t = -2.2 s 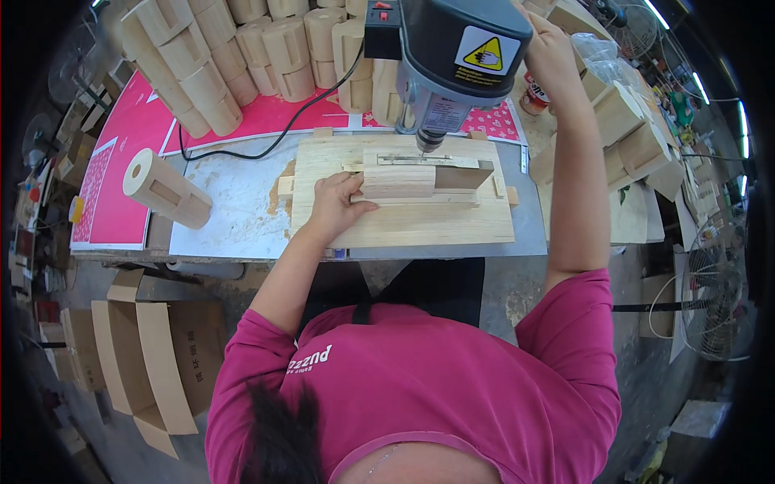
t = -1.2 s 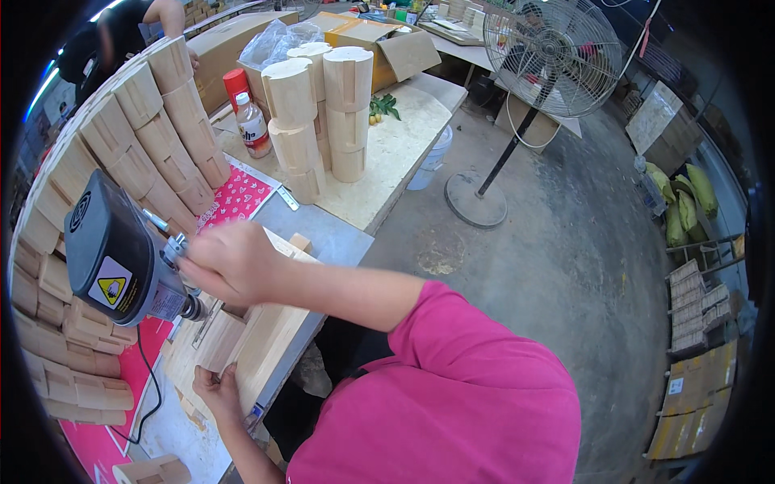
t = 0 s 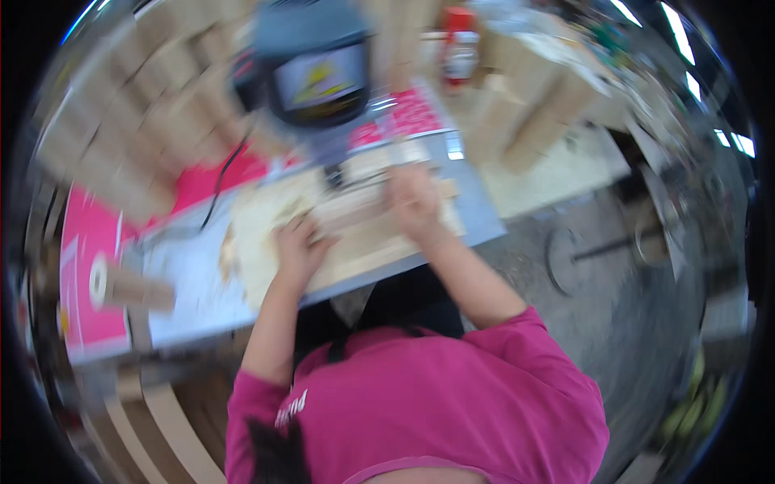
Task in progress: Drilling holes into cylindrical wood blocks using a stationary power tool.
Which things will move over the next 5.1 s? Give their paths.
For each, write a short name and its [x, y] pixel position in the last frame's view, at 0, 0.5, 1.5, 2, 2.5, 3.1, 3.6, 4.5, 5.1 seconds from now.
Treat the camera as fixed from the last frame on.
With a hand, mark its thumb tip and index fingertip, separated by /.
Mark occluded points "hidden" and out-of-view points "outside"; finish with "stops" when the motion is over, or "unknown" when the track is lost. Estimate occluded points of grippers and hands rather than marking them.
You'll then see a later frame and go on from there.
grooved cylindrical wood block: [351, 208] [323, 210] [281, 306] [223, 317] [271, 289] [331, 265] [339, 214] [323, 218] [320, 220]
wooden drilling jig with guide strip: [378, 202] [349, 202] [333, 304] [363, 304] [353, 267] [362, 260] [366, 211] [354, 208] [352, 210]
drill press feed lever with red knob: [397, 157] [382, 56] [369, 49] [369, 49] [369, 49] hidden hidden hidden [381, 155]
left hand: [331, 242]/[317, 230] [313, 242]/[307, 234] [266, 332]/[262, 303] [179, 308]/[193, 291] [237, 281]/[247, 292] [299, 266]/[307, 273] [328, 259]/[306, 225] [310, 256]/[295, 222] [307, 256]/[295, 228]
right hand: [387, 188]/[387, 178] [344, 17]/[353, 30] [361, 277]/[362, 267] [387, 273]/[389, 259] [419, 237]/[413, 224] [408, 239]/[406, 226] [407, 194]/[411, 174] [369, 20]/[360, 13] [389, 181]/[382, 170]

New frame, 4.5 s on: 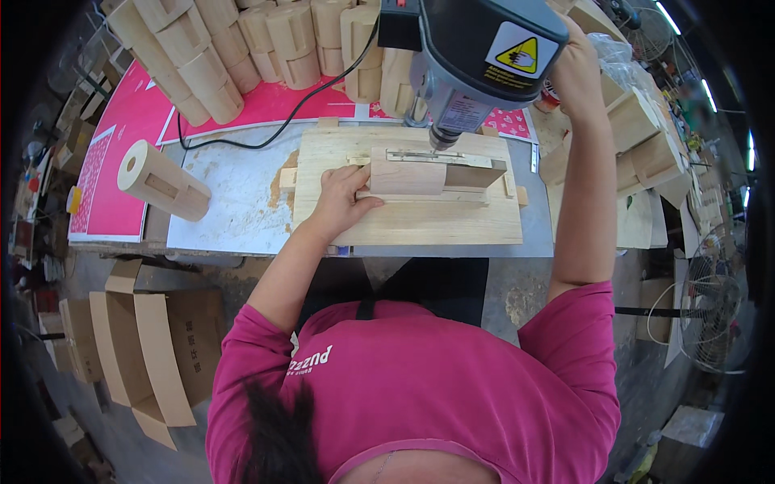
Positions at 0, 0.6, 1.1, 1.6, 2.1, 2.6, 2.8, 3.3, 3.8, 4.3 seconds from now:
grooved cylindrical wood block: [407, 174] [402, 175] [421, 176] [432, 175] [403, 169] [401, 169] [408, 169] [303, 228] [306, 233] [353, 223]
wooden drilling jig with guide strip: [441, 178] [437, 179] [453, 182] [465, 182] [437, 173] [432, 171] [440, 172] [428, 251] [431, 259] [425, 231]
drill press feed lever with red knob: hidden [510, 141] [557, 49] [554, 128] [529, 143] [554, 59] [560, 53] [560, 53] [560, 53] hidden
left hand: [378, 206]/[378, 168] [375, 204]/[375, 173] [390, 206]/[389, 169] [401, 202]/[393, 178] [387, 196]/[394, 178] [382, 196]/[388, 178] [391, 195]/[392, 177] [287, 235]/[289, 205] [269, 214]/[278, 206] [328, 197]/[331, 210]
right hand: [545, 22]/[534, 11] [501, 167]/[498, 154] [559, 33]/[552, 44] [551, 128]/[548, 140] [491, 168]/[493, 161] [526, 13]/[519, 20] [498, 118]/[498, 107] [466, 230]/[464, 221] [480, 259]/[483, 238] [481, 227]/[482, 210]

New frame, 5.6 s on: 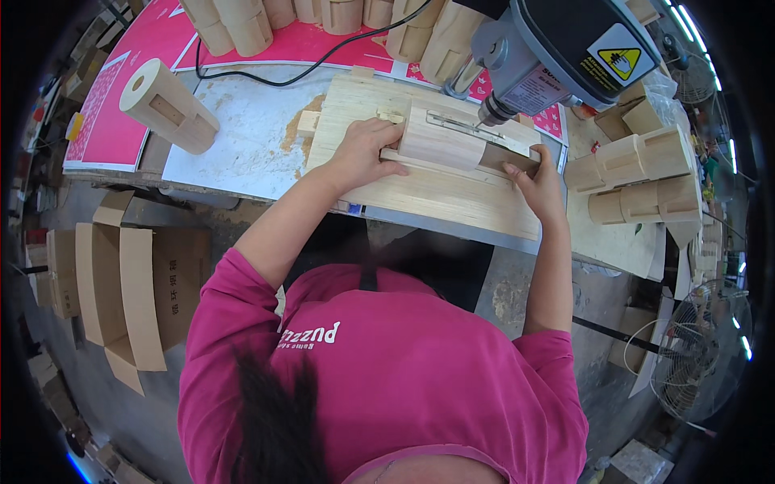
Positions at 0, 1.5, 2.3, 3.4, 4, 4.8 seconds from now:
grooved cylindrical wood block: [442, 142] [435, 146] [461, 151] [473, 152] [325, 192] [123, 60]
wooden drilling jig with guide strip: [469, 155] [467, 157] [493, 164] [498, 165] [443, 229] [447, 226]
drill press feed lever with red knob: hidden [568, 141] [588, 135] hidden hidden hidden
left hand: [404, 170]/[407, 135] [403, 169]/[406, 139] [427, 174]/[434, 143] [445, 177]/[433, 143] [308, 218]/[288, 176] [129, 42]/[112, 45]
right hand: [506, 165]/[529, 151] [556, 158]/[551, 155] [573, 158]/[567, 154] [529, 182]/[533, 163] [504, 238]/[507, 223] [510, 233]/[514, 220]

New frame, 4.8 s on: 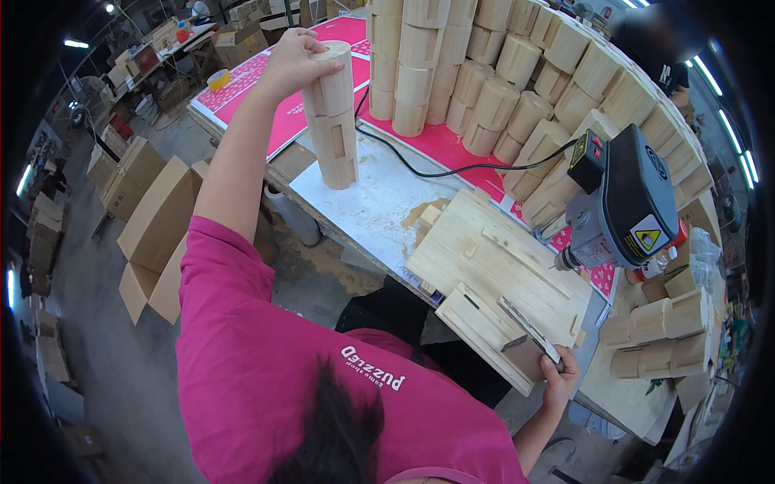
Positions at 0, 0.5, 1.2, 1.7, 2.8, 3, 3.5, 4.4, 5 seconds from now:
grooved cylindrical wood block: [496, 104] [496, 104] [494, 102] [479, 106] [493, 308] [492, 303] [529, 283] [512, 271] [511, 272]
wooden drilling jig with guide strip: [496, 338] [496, 336] [505, 330] [505, 329] [508, 322] [506, 318] [540, 300] [530, 289] [530, 289]
drill press feed lever with red knob: hidden hidden [671, 232] [671, 232] [671, 232] hidden hidden [659, 246] [598, 290]
left hand: [337, 66]/[320, 54] [340, 59]/[321, 43] [491, 123]/[474, 96] [480, 112]/[465, 94] [505, 248]/[511, 257] [473, 269]/[477, 259] [490, 297]/[504, 267] [477, 282]/[488, 258] [477, 282]/[481, 261]
right hand: [542, 358]/[549, 349] [541, 359]/[548, 351] [540, 360]/[550, 353] [537, 359]/[546, 352] [536, 336]/[545, 327] [538, 340]/[552, 328] [560, 320]/[571, 321] [670, 230]/[662, 233] [583, 302]/[582, 298]

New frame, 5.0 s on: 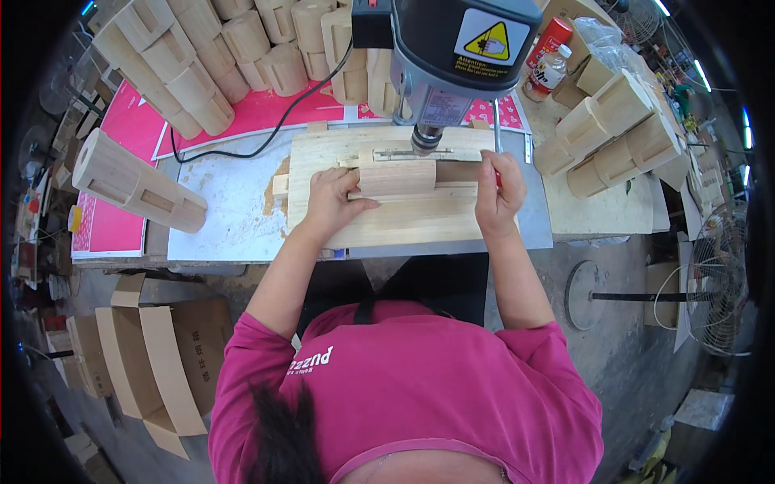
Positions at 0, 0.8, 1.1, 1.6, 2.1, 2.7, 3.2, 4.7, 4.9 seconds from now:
grooved cylindrical wood block: [397, 175] [421, 167] [418, 177] [420, 172] [371, 230] [327, 234] [408, 220] [393, 171] [398, 171]
wooden drilling jig with guide strip: [430, 177] [452, 170] [445, 180] [449, 175] [437, 245] [434, 228] [435, 223] [428, 175] [432, 175]
drill press feed lever with red knob: [498, 139] [505, 122] [488, 133] [510, 44] [519, 39] hidden hidden [539, 61] [514, 118]
left hand: [372, 208]/[361, 186] [395, 203]/[386, 178] [395, 205]/[380, 187] [396, 198]/[385, 180] [344, 249]/[328, 237] [295, 208]/[297, 227] [378, 212]/[370, 221] [365, 205]/[355, 184] [367, 204]/[359, 182]
right hand: [488, 163]/[484, 158] [507, 147]/[503, 151] [483, 163]/[483, 161] [518, 21]/[513, 23] [482, 229]/[480, 217] [487, 224]/[488, 206] [473, 218]/[473, 199] [533, 45]/[533, 46] [516, 140]/[514, 139]

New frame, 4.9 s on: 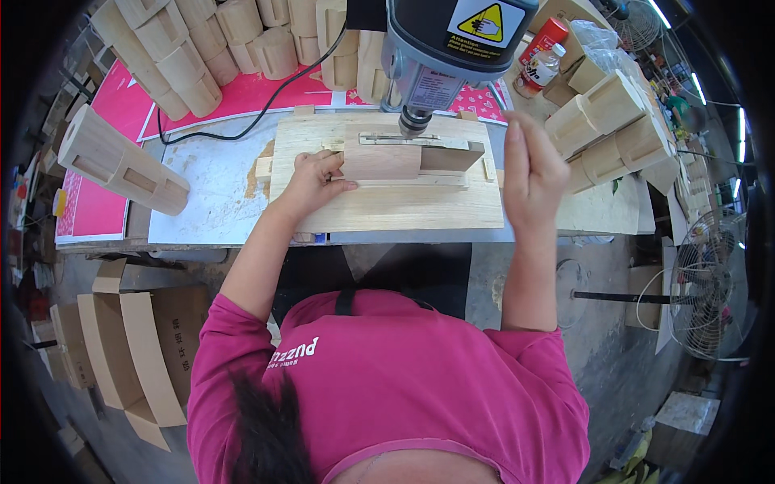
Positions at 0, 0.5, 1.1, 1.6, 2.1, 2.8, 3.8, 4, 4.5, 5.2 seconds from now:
grooved cylindrical wood block: [383, 157] [380, 159] [410, 159] [409, 158] [412, 158] [261, 218] [398, 194] [401, 189] [385, 153] [383, 157]
wooden drilling jig with guide strip: [417, 163] [413, 163] [439, 163] [439, 162] [441, 163] [399, 257] [426, 204] [429, 197] [416, 158] [415, 160]
drill press feed lever with red knob: [501, 105] [517, 79] [502, 102] [506, 109] [540, 29] [540, 29] [540, 29] [540, 29] [540, 29] [504, 97]
left hand: [350, 190]/[344, 167] [353, 190]/[348, 165] [379, 187]/[373, 166] [378, 187]/[370, 171] [385, 188]/[379, 164] [222, 201]/[231, 216] [367, 226]/[356, 185] [373, 223]/[366, 183] [357, 191]/[351, 157] [354, 191]/[350, 161]
right hand: [503, 125]/[501, 125] [527, 74]/[524, 83] [516, 110]/[510, 119] [506, 113]/[505, 110] [490, 113]/[493, 100] [445, 237]/[446, 231] [473, 208]/[489, 179] [470, 201]/[487, 182] [456, 163]/[474, 143] [521, 103]/[517, 110]

